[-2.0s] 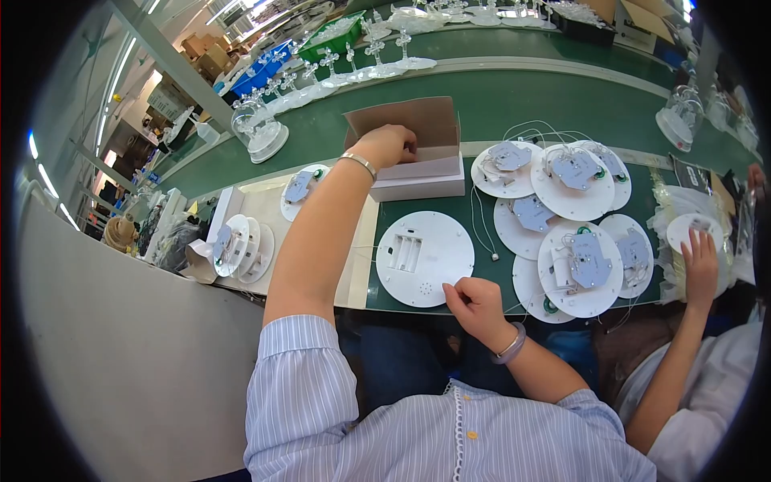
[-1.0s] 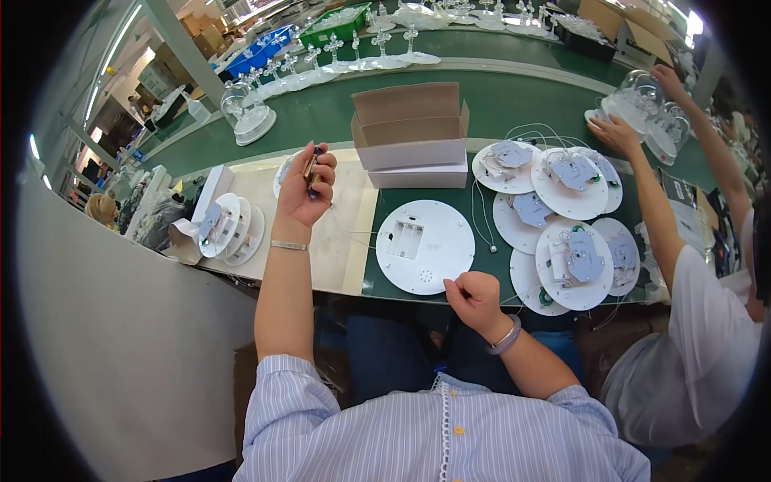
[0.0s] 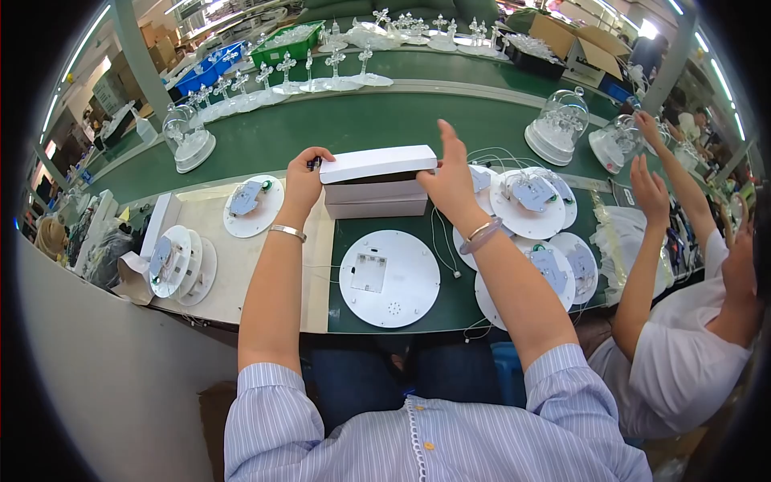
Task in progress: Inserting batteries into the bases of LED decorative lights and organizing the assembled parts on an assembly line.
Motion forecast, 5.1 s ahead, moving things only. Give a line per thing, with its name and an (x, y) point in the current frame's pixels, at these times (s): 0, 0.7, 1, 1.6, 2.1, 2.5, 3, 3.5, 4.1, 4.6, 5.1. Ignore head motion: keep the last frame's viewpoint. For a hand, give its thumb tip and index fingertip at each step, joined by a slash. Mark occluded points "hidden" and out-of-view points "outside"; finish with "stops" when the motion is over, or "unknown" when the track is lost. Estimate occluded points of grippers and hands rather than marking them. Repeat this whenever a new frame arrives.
white cardboard battery box: (377, 175) (379, 176) (377, 177) (377, 177) (375, 177) (362, 183) (131, 195) (146, 217) stops
bunch of batteries: (314, 163) (317, 177) (317, 180) (318, 185) (318, 200) (300, 227) (133, 253) (148, 262) hidden hidden hidden
left hand: (330, 167)/(334, 159) (337, 190)/(336, 159) (344, 189)/(334, 162) (339, 185)/(334, 162) (333, 180)/(332, 182) (312, 191)/(312, 218) (120, 227)/(130, 242) (138, 235)/(147, 253) (142, 235)/(150, 254) (147, 229)/(151, 244) (146, 234)/(151, 247)
right hand: (422, 166)/(432, 136) (419, 177)/(420, 153) (417, 179)/(415, 162) (420, 179)/(413, 162) (421, 190)/(413, 158) (419, 194)/(407, 163) (450, 322)/(452, 301) (451, 322)/(450, 311) stops

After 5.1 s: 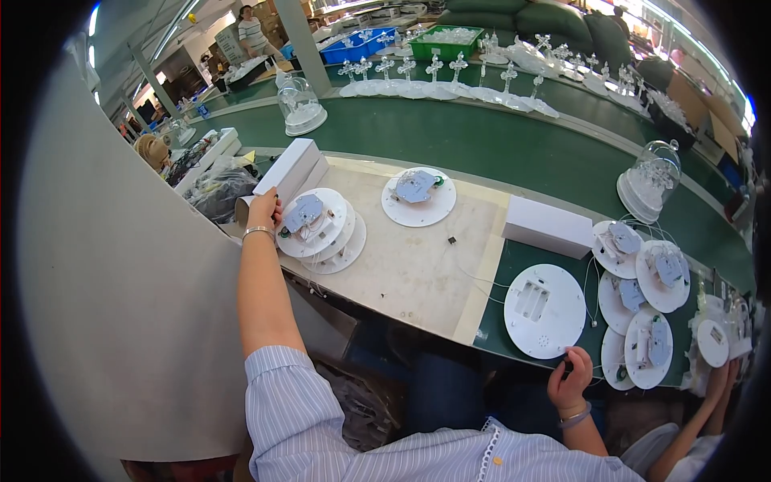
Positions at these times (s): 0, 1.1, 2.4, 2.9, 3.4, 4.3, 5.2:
bunch of batteries: hidden hidden (575, 329) (576, 317) (574, 299) (569, 277) (561, 279)
left hand: (274, 185)/(277, 199) (571, 378)/(564, 368) (512, 267)/(509, 256) (513, 281)/(511, 277) (512, 293)/(511, 282) stops
right hand: (564, 364)/(571, 352) (558, 353)/(536, 352) (590, 303)/(571, 320) (588, 286)/(574, 303) (584, 277)/(573, 286) (574, 255)/(564, 267) (559, 270)/(554, 272)

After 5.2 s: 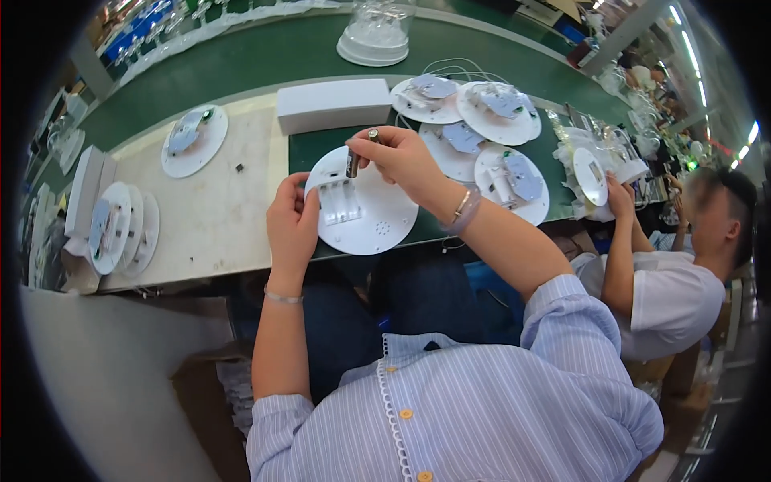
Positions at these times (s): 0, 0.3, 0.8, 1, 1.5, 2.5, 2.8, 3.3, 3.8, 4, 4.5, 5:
bunch of batteries: (359, 154) (369, 215) (367, 214) (367, 213) (358, 207) (372, 199) (360, 205) (353, 203) (342, 202) (339, 205) (341, 210) (346, 215)
right hand: (351, 146)/(348, 151) (367, 223)/(356, 204) (364, 228)/(357, 212) (364, 228)/(358, 212) (360, 217)/(363, 210) (357, 189)/(359, 198) (356, 206)/(334, 194) (346, 215)/(350, 197) (336, 207)/(339, 192) (338, 211)/(338, 195) (341, 211)/(338, 196) (335, 201)/(343, 194)

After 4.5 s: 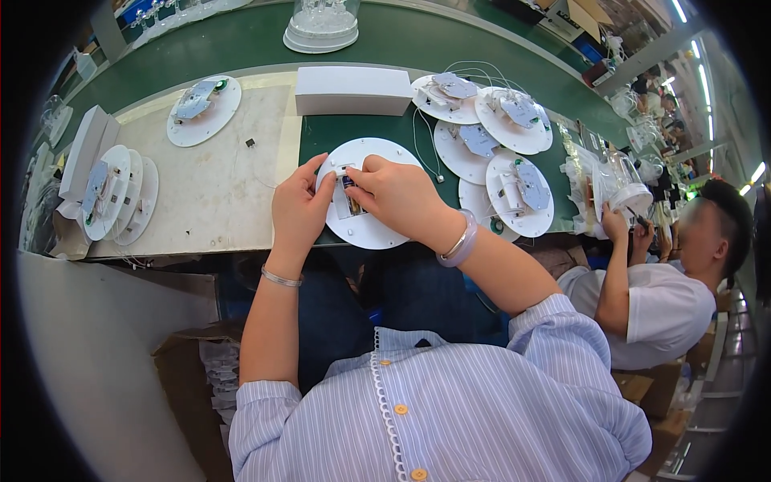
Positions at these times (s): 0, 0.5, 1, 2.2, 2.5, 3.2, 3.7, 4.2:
right hand: (353, 193)/(350, 178) (348, 182)/(356, 177) (347, 171)/(355, 170) (416, 149)/(410, 146) (400, 177)/(394, 151) (368, 201)/(367, 182) (346, 240)/(344, 222) (346, 229)/(341, 210)

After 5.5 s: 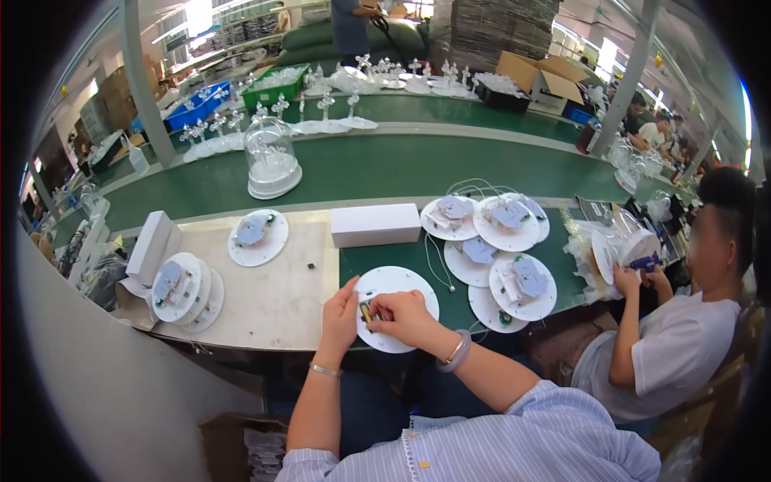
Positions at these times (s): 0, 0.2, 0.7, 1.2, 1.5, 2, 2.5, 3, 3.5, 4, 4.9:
round white LED light base: (395, 310) (397, 308) (387, 309) (377, 307) (386, 302) (389, 293) (397, 290) (473, 273) (550, 218) (515, 224) (507, 209)
left hand: (355, 294)/(358, 280) (356, 293)/(360, 279) (368, 301)/(359, 278) (358, 300)/(347, 273) (373, 303)/(357, 273) (391, 311)/(363, 278) (388, 318)/(393, 312) (377, 338)/(371, 322) (340, 286)/(344, 284) (350, 295)/(351, 296) (352, 297)/(353, 298)
right hand: (372, 329)/(377, 320) (370, 326)/(376, 315) (401, 317)/(405, 294) (422, 315)/(424, 288) (433, 306)/(435, 278) (442, 299)/(444, 270) (455, 268)/(432, 287) (530, 245)/(506, 241) (596, 225)/(576, 214) (563, 238)/(548, 232) (533, 221)/(529, 218)

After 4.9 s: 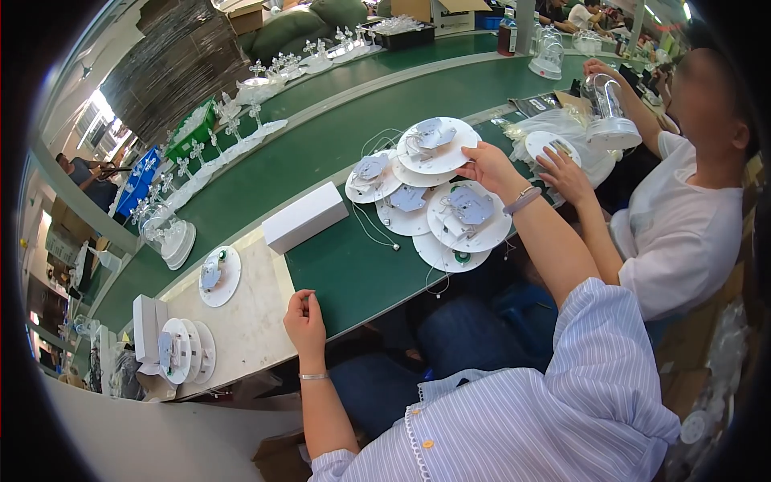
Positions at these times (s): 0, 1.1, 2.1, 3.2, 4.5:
round white LED light base: (437, 145) (430, 159) (435, 156) stops
round white LED light base: (219, 276) (219, 276) (221, 273) (348, 296) (351, 293)
left hand: (311, 296)/(313, 295) (313, 299)/(313, 297) (229, 273)/(210, 276) (314, 267)/(294, 253) (293, 209)/(292, 212)
right hand: (462, 147)/(459, 145) (450, 172)/(459, 162) (348, 297)/(348, 295) (368, 285)/(360, 266) (366, 293)/(358, 281)

